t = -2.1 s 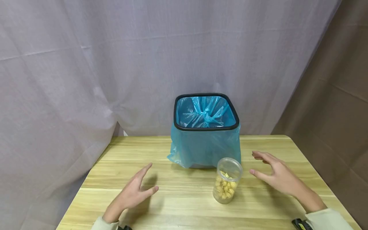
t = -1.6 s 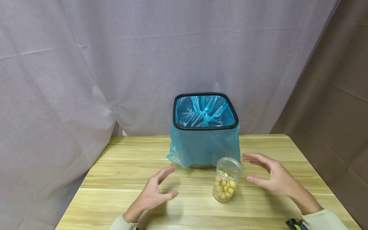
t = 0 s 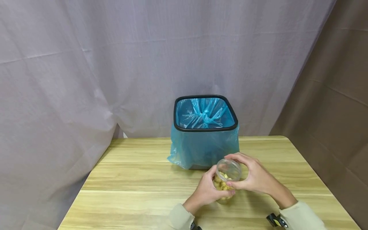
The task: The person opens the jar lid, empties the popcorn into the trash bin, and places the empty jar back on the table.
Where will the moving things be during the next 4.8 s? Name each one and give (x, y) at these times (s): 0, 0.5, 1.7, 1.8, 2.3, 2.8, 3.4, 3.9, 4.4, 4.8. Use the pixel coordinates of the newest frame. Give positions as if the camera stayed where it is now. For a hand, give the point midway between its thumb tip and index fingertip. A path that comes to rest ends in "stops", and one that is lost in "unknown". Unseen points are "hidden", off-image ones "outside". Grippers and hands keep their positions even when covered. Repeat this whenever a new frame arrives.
clear plastic jar: (226, 182) (214, 177) (188, 178) (188, 178) (189, 180) (193, 185) (191, 181) stops
clear round jar lid: (229, 170) (223, 172) (208, 176) (208, 176) (208, 178) (207, 184) (203, 176) stops
yellow popcorn: (223, 185) (211, 181) (179, 179) (179, 179) (185, 181) (190, 187) (186, 184) stops
left hand: (236, 177) (226, 177) (203, 176) (203, 176) (203, 179) (204, 183) (200, 179) stops
right hand: (231, 169) (228, 169) (211, 176) (211, 176) (211, 179) (211, 183) (208, 176) stops

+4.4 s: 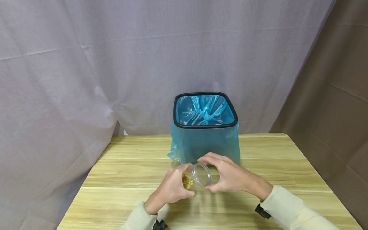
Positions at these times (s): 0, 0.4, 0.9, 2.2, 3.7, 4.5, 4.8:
clear plastic jar: (191, 178) (191, 178) (191, 178) (192, 179) (163, 180) (145, 165) (144, 142)
clear round jar lid: (203, 174) (203, 174) (202, 173) (204, 174) (229, 196) stops
yellow popcorn: (187, 181) (187, 181) (187, 182) (188, 182) (159, 185) (141, 168) (140, 145)
left hand: (200, 177) (200, 178) (199, 178) (201, 178) (172, 180) (155, 164) (153, 142)
right hand: (207, 175) (206, 173) (205, 174) (207, 175) (234, 194) (253, 156) (246, 121)

